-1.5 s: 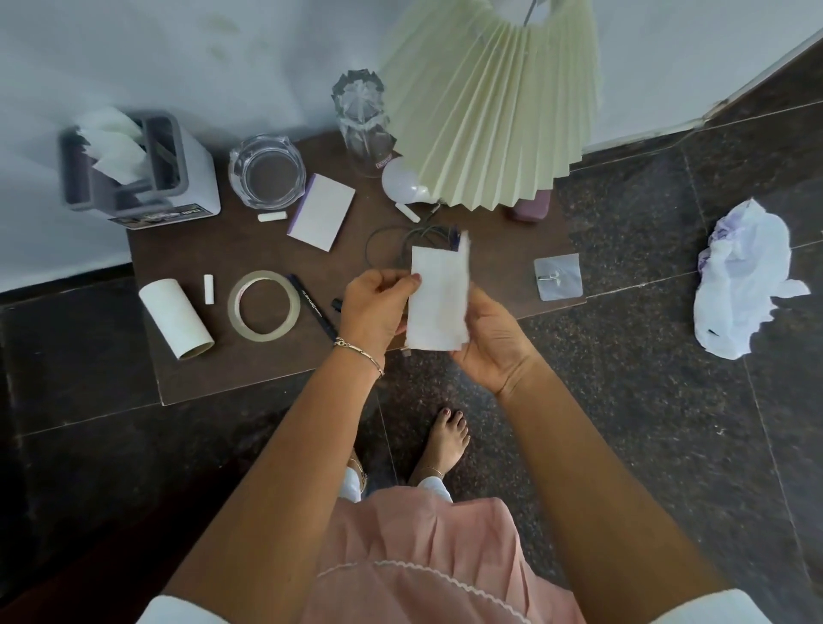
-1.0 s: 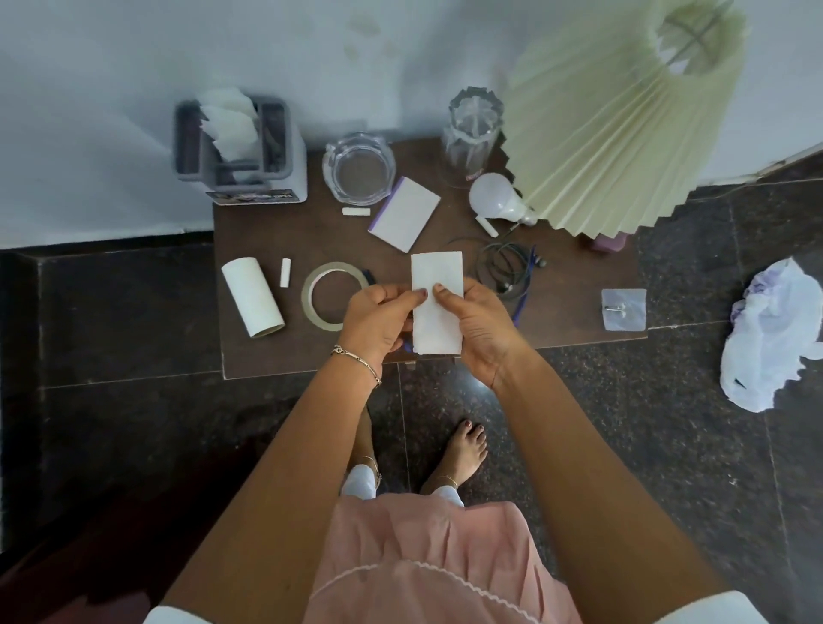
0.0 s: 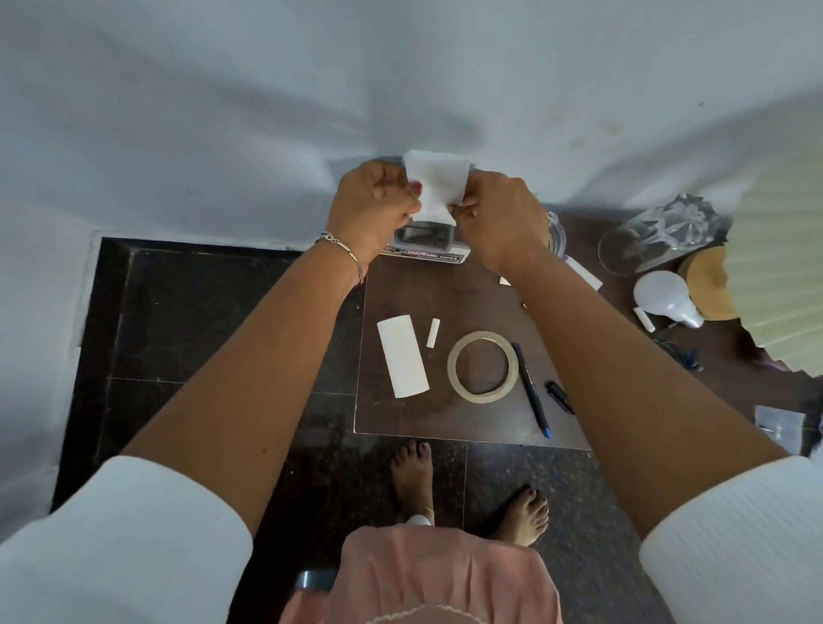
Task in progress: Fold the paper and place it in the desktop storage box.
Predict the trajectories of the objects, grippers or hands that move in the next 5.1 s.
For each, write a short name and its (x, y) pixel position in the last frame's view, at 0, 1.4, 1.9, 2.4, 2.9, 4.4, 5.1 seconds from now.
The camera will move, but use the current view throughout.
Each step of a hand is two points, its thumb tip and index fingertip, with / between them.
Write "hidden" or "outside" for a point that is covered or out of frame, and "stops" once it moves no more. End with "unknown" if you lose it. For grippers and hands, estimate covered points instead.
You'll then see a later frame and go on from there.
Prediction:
folded white paper: (436, 185) (429, 195) (426, 193) (423, 201) (420, 197) (427, 185) (439, 194)
left hand: (417, 190)/(414, 183) (409, 190)/(409, 181) (409, 192)/(409, 184) (383, 196)/(373, 178) (389, 218)/(359, 195) (410, 197)/(404, 184) (396, 227)/(395, 193)
right hand: (460, 201)/(456, 194) (469, 195)/(461, 189) (456, 190)/(446, 184) (472, 212)/(453, 206) (450, 194)/(442, 177) (452, 217)/(463, 154) (462, 208)/(470, 188)

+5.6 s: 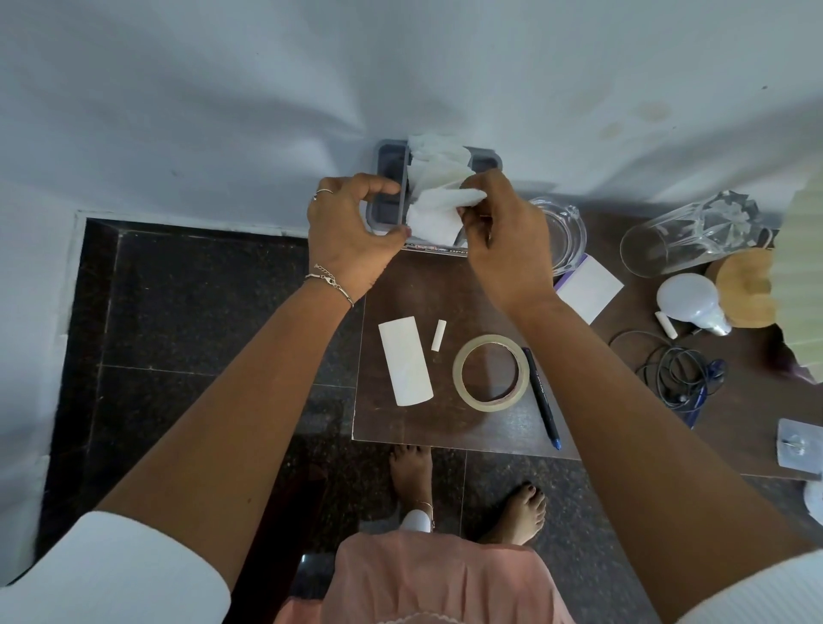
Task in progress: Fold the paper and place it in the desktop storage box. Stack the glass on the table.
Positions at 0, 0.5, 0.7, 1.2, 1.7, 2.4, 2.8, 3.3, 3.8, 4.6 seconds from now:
folded white paper: (441, 212) (443, 225) (442, 203) (430, 210) (423, 232) stops
clear drinking glass: (691, 233) (691, 233) (691, 233) (691, 233) (691, 233) (724, 242) (706, 233) (689, 248) (666, 237) (575, 217)
left hand: (412, 229)/(397, 186) (418, 220)/(407, 205) (417, 210)/(405, 194) (421, 221)/(410, 203) (442, 233)/(432, 190) (712, 285)/(710, 216) (731, 261)/(724, 186) (719, 263)/(666, 208) (646, 313)/(607, 230) (532, 233)/(544, 195)
right hand: (478, 215)/(469, 191) (478, 226)/(460, 201) (473, 206)/(460, 183) (466, 214)/(460, 201) (509, 252)/(506, 227) (680, 319)/(686, 289) (684, 307)/(688, 279) (715, 280)/(628, 287) (698, 206)/(646, 214) (539, 247)/(582, 207)

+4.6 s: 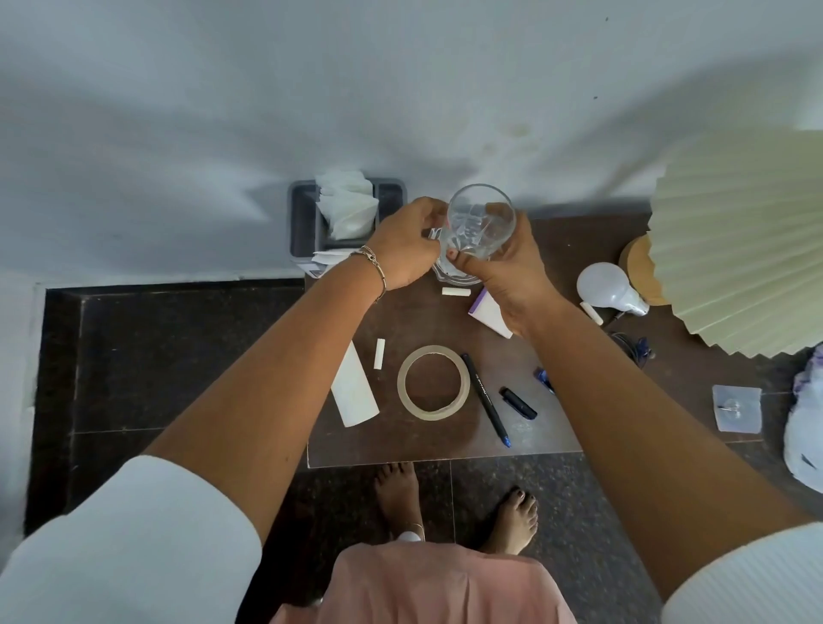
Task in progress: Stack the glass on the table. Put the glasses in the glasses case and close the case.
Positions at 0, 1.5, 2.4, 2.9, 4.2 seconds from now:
maroon glasses case: (718, 335) (718, 335) (718, 335) (718, 335) (742, 299)
blue sunglasses: (544, 380) (544, 380) (544, 380) (578, 391) (597, 400)
black pen with blue tip: (486, 400) (486, 400) (500, 392) (499, 384) (499, 384)
left hand: (440, 246)/(448, 211) (507, 424)/(505, 427) (520, 423)/(516, 409) (590, 400)/(596, 389) (756, 342)/(716, 312)
right hand: (446, 258)/(485, 217) (576, 443)/(582, 423) (601, 447)/(623, 430) (659, 424)/(667, 413) (759, 368)/(745, 330)

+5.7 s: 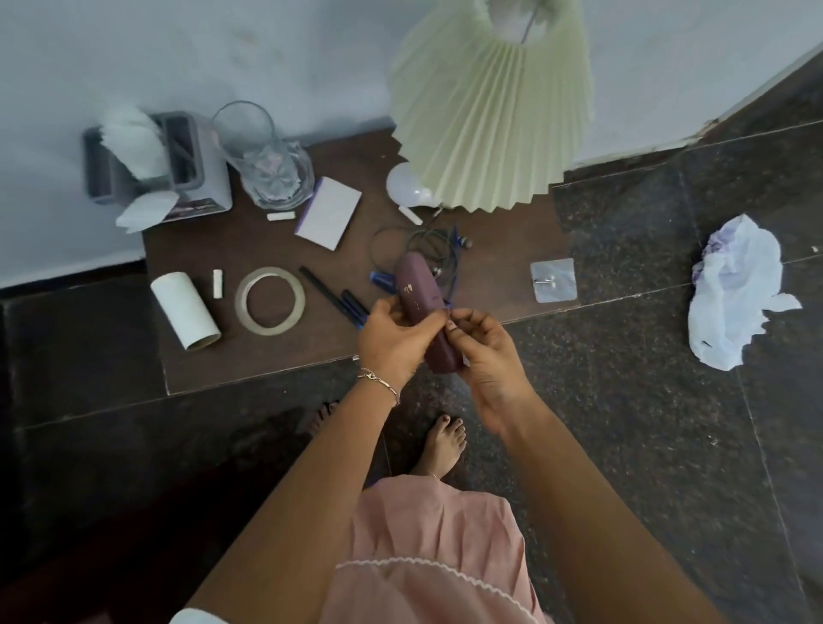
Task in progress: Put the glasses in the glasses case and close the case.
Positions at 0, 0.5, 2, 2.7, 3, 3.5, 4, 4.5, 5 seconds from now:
maroon glasses case: (427, 313) (354, 302) (304, 339) (301, 310) (298, 310) (287, 303) stops
blue sunglasses: (388, 282) (388, 282) (388, 282) (388, 282) (388, 282) (407, 291) (420, 300) (403, 310) (344, 308)
left hand: (454, 311)/(420, 306) (356, 295)/(344, 292) (266, 339)/(277, 335) (266, 315)/(262, 310) (274, 314)/(253, 301) (332, 321)/(310, 291) (390, 334)/(368, 304) (388, 294)/(387, 293) (332, 310)/(336, 303)
right hand: (445, 328)/(450, 314) (363, 322)/(366, 304) (331, 350)/(336, 327) (340, 332)/(346, 318) (361, 323)/(368, 306) (411, 316)/(427, 294) (441, 316)/(449, 307) (413, 329)/(424, 337) (347, 337)/(353, 324)

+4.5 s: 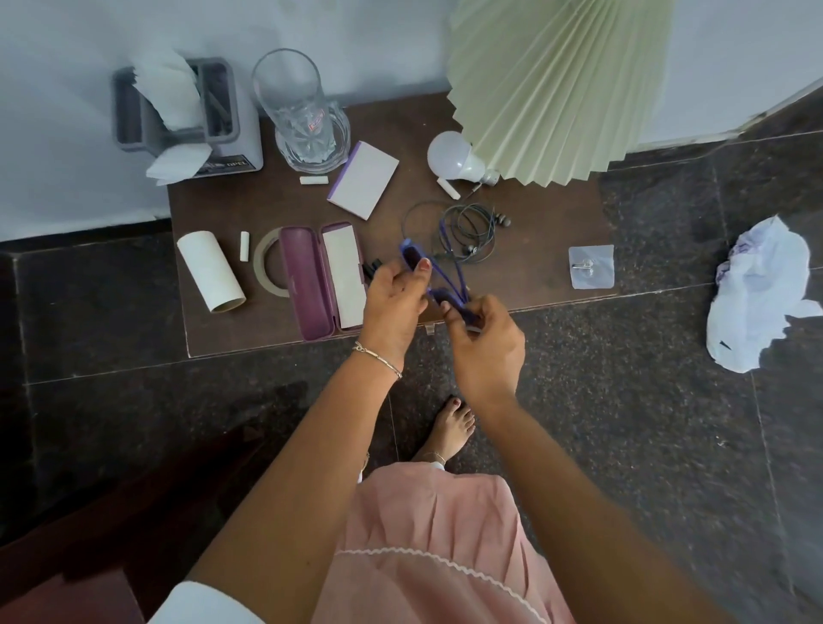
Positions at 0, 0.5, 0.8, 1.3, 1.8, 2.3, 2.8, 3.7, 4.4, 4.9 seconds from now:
maroon glasses case: (324, 280) (324, 280) (324, 280) (324, 280) (324, 280) (322, 277) (317, 272) (461, 270) (506, 266) (506, 263)
blue sunglasses: (441, 286) (379, 280) (347, 274) (354, 264) (346, 275) (345, 279) hidden hidden hidden hidden
left hand: (427, 268)/(425, 267) (366, 281)/(368, 275) (340, 270)/(329, 270) (333, 260)/(331, 252) (320, 265)/(319, 256) (303, 258)/(273, 247) (319, 238)/(318, 263) (446, 279)/(435, 284) (474, 290)/(459, 262) (359, 278)/(374, 256)
right hand: (450, 306)/(461, 314) (380, 310)/(387, 297) (359, 308)/(368, 287) (360, 314)/(361, 288) (353, 311)/(361, 280) (350, 310)/(363, 287) (322, 278)/(321, 274) (458, 278)/(448, 279) (503, 279)/(508, 285) (424, 290)/(425, 291)

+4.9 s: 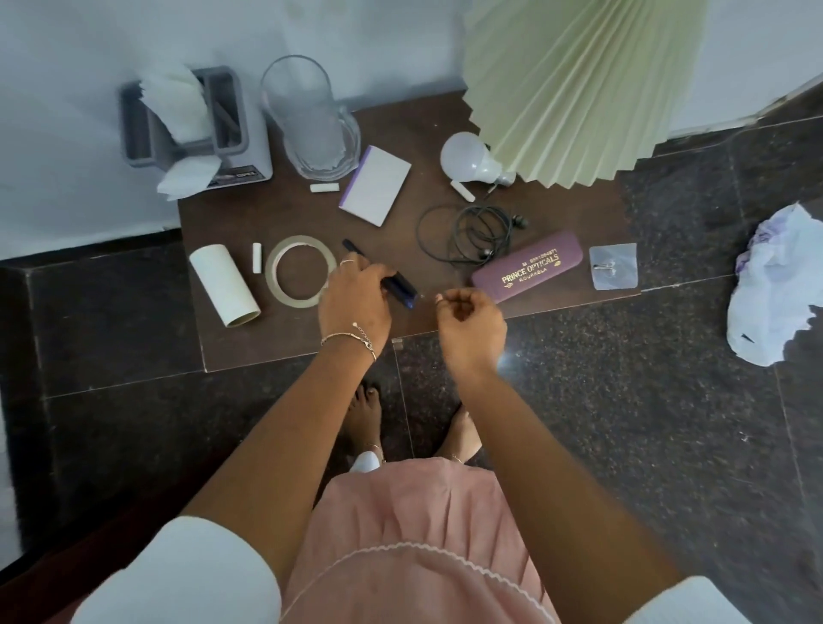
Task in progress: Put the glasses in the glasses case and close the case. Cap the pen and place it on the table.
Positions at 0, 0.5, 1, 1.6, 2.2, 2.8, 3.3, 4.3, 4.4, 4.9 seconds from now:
black pen with blue tip: (382, 277) (386, 277) (354, 257) (339, 257) (331, 230) (350, 241) (358, 235) (375, 255) (383, 256) (368, 243)
black pen cap: (404, 284) (403, 278) (421, 261) (395, 248) (407, 233) (409, 236) (399, 218) (427, 271) (433, 275) (411, 267)
left hand: (376, 287)/(390, 264) (368, 260)/(379, 253) (339, 250)/(340, 240) (325, 265)/(329, 253) (318, 236)/(327, 221) (337, 243)/(344, 227) (349, 238)/(355, 229) (347, 249)/(342, 214) (343, 255)/(331, 214) (354, 286)/(343, 248)
right hand: (443, 297)/(444, 298) (420, 287)/(418, 273) (407, 275)/(411, 273) (390, 252)/(400, 227) (414, 235)/(402, 222) (414, 228)/(423, 225) (396, 210)/(406, 214) (431, 263)/(437, 269) (435, 267)/(437, 271) (415, 262)/(419, 261)

